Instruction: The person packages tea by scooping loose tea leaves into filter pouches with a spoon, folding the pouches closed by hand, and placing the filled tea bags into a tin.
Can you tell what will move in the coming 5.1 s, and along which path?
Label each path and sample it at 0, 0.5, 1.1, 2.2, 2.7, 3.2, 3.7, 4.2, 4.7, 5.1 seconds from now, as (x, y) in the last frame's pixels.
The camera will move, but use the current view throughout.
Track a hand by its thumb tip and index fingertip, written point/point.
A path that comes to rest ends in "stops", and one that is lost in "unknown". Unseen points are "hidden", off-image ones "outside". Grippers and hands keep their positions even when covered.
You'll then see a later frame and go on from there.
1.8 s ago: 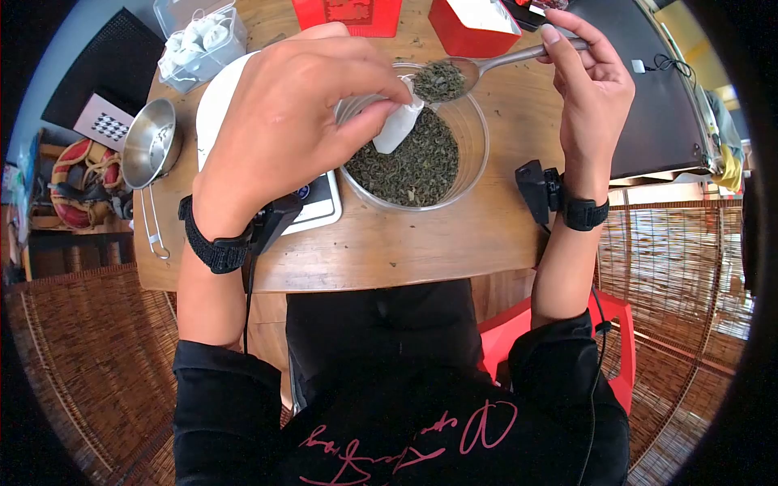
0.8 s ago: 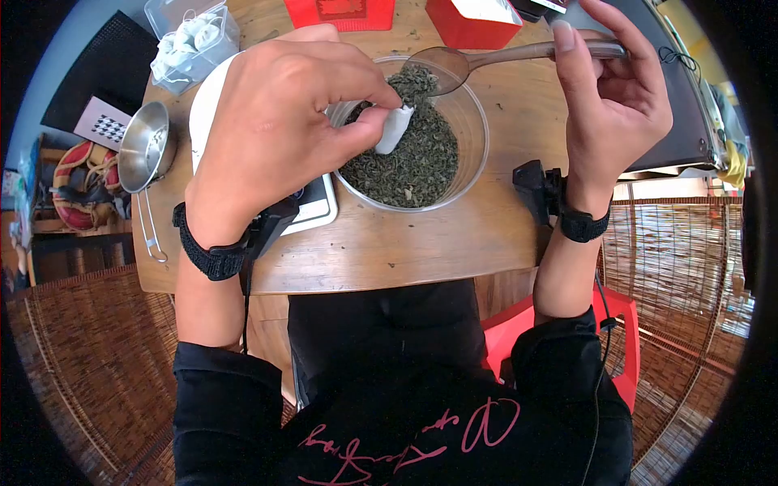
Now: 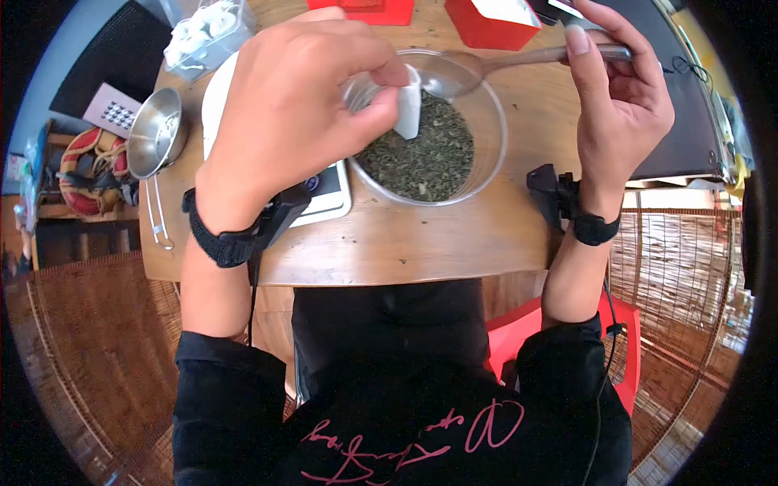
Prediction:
metal spoon: (517, 60) (458, 115) (479, 105) (521, 61) (502, 82) (450, 121) (514, 64) (520, 51) (521, 60) (470, 112)
left hand: (382, 88)/(396, 79) (387, 93)/(399, 84) (379, 88)/(394, 80) (382, 89)/(363, 84) (379, 87)/(363, 81) (374, 86)/(365, 79) (378, 87)/(365, 81) stops
right hand: (580, 32)/(599, 5) (463, 85)/(455, 54) (510, 54)/(497, 29) (581, 44)/(605, 16) (525, 46)/(529, 13) (458, 87)/(448, 59) (553, 32)/(543, 12) (584, 35)/(600, 14) (583, 40)/(604, 19) (479, 77)/(467, 43)

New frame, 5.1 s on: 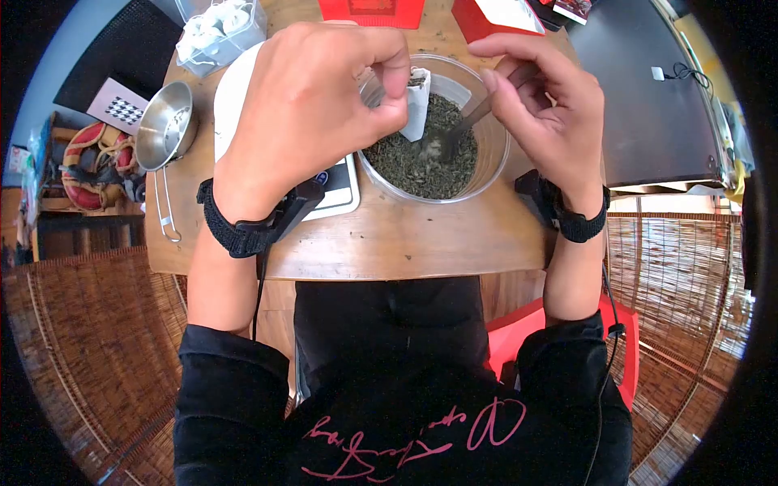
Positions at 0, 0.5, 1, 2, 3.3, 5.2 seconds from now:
metal spoon: (479, 112) (470, 114) (521, 61) (518, 71) (470, 131) (522, 71)
left hand: (389, 92)/(381, 84) (386, 94)/(381, 85) (392, 89)/(387, 83) (392, 97)/(407, 88) (392, 90)/(401, 79) unknown
right hand: (488, 79)/(477, 47) (474, 72)/(464, 51) (573, 35)/(578, 12) (564, 48)/(585, 21) (468, 100)/(457, 71) (569, 48)/(585, 28)

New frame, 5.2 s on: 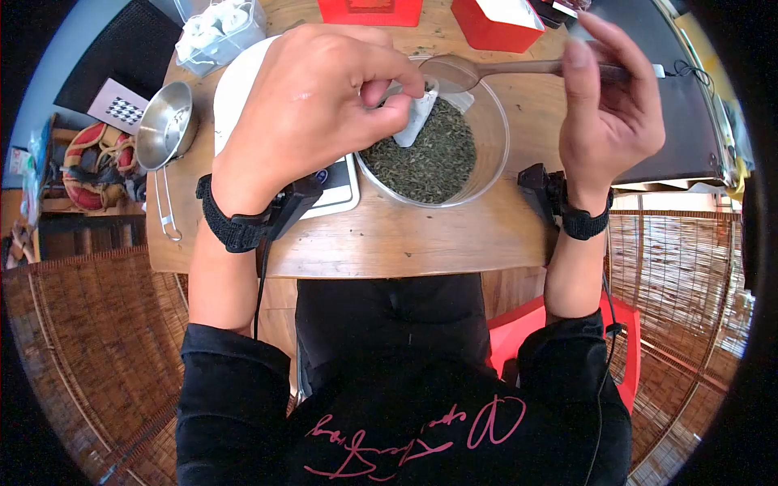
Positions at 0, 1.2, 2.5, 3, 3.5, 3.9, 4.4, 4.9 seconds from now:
metal spoon: (520, 67) (488, 100) (528, 77) (453, 128) (497, 99) (498, 101) (499, 91) (501, 80)
right hand: (567, 44)/(583, 23) (510, 46)/(503, 26) (569, 37)/(579, 18) (523, 46)/(525, 15) (516, 48)/(517, 15) (514, 49)/(511, 16) (496, 62)/(490, 31) (477, 78)/(471, 52)

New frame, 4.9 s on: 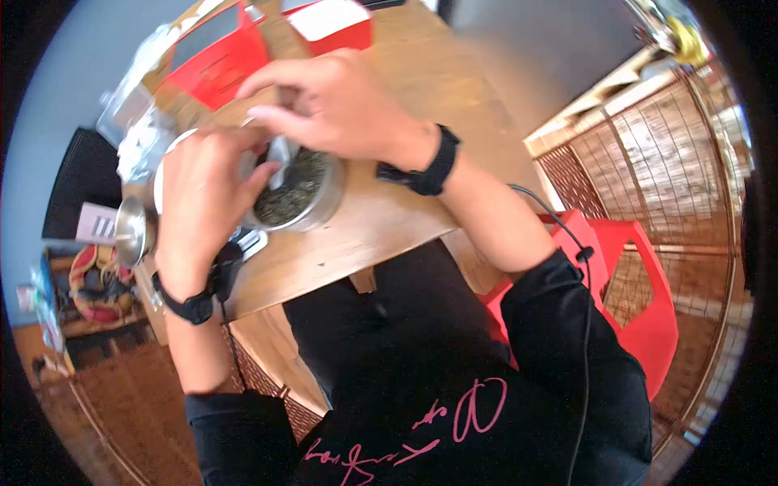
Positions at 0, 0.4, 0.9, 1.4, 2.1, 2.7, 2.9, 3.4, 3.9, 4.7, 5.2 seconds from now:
metal spoon: (287, 102) (286, 138) (298, 136) (320, 90) (291, 101) (294, 100) (286, 119) (276, 155) (277, 159) (273, 156) (277, 152)
white drawstring filter pouch: (278, 162) (287, 158) (300, 163) (279, 171) (283, 171) (265, 145) (267, 145) (260, 142) (271, 135) (266, 134) (269, 126)
left hand: (262, 168)/(257, 141) (267, 150)/(265, 130) (285, 152)/(279, 138) (246, 172)/(242, 164) (252, 168)/(251, 161) (233, 148)/(230, 141) (234, 149)/(232, 140) (223, 139)/(224, 128) (227, 145)/(223, 126) (235, 145)/(231, 134) (231, 147)/(226, 136)
right hand: (263, 116)/(254, 99) (272, 106)/(258, 93) (278, 94)/(262, 89) (333, 16)/outside (322, 23)/outside (298, 33)/(287, 13) (277, 75)/(258, 55) (262, 128)/(251, 112) (261, 120)/(263, 109) stops

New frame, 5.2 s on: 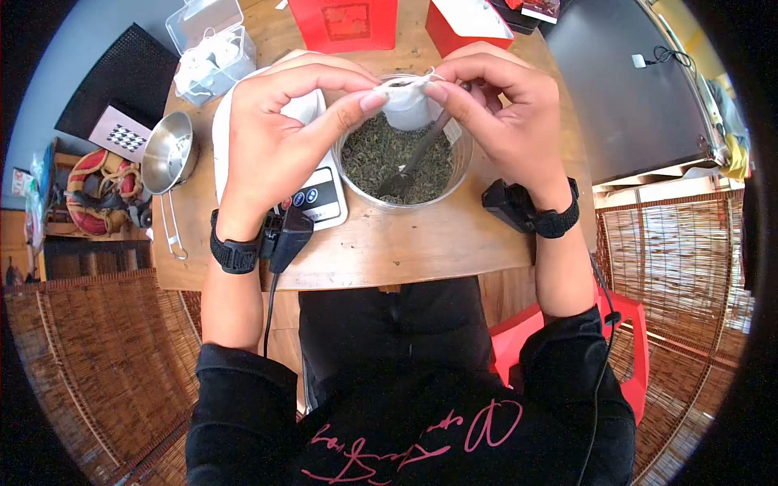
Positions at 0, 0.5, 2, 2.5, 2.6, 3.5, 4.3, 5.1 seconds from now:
metal spoon: (428, 140) (425, 144) (425, 147) (422, 156) (425, 150) (433, 146) stops
white drawstring filter pouch: (407, 103) (406, 105) (384, 110) (378, 103) (375, 102) (364, 148) (392, 162) (382, 140)
left hand: (375, 108)/(374, 94) (371, 105)/(369, 96) (384, 109)/(378, 89) (375, 99)/(367, 80) (376, 103)/(368, 80) (402, 142)/(389, 145) (412, 142)/(431, 111) (366, 94)/(371, 96)
right hand: (426, 97)/(430, 86) (428, 99)/(432, 88) (414, 117)/(421, 91) (407, 135)/(412, 102) (410, 125)/(416, 87) (433, 105)/(434, 91) (456, 89)/(460, 81) (556, 30)/(506, 26)

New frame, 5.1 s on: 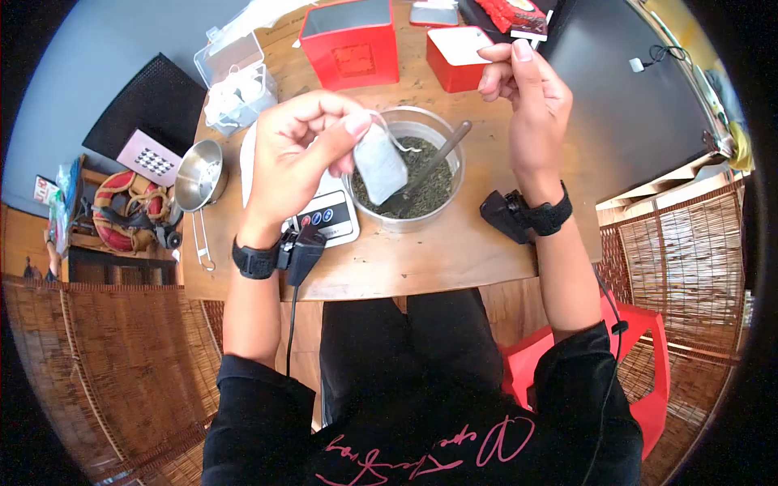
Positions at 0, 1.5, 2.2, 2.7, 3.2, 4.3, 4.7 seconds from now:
white drawstring filter pouch: (379, 163) (338, 36) hidden hidden hidden hidden hidden
white drawstring filter pouch: hidden hidden (470, 31) (403, 57) (396, 85) (387, 103) (385, 123)
left hand: (362, 125)/(368, 127) (379, 116)/(391, 110) (379, 115)/(388, 108) (379, 113)/(374, 83) (396, 132)/(385, 100) (386, 132)/(372, 99) (389, 141)/(390, 73)
right hand: (519, 49)/(479, 53) (460, 65)/(472, 65) (470, 50)/(476, 42) (429, 86)/(420, 48) (422, 95)/(418, 63) (427, 111)/(430, 93) (417, 108)/(416, 93)

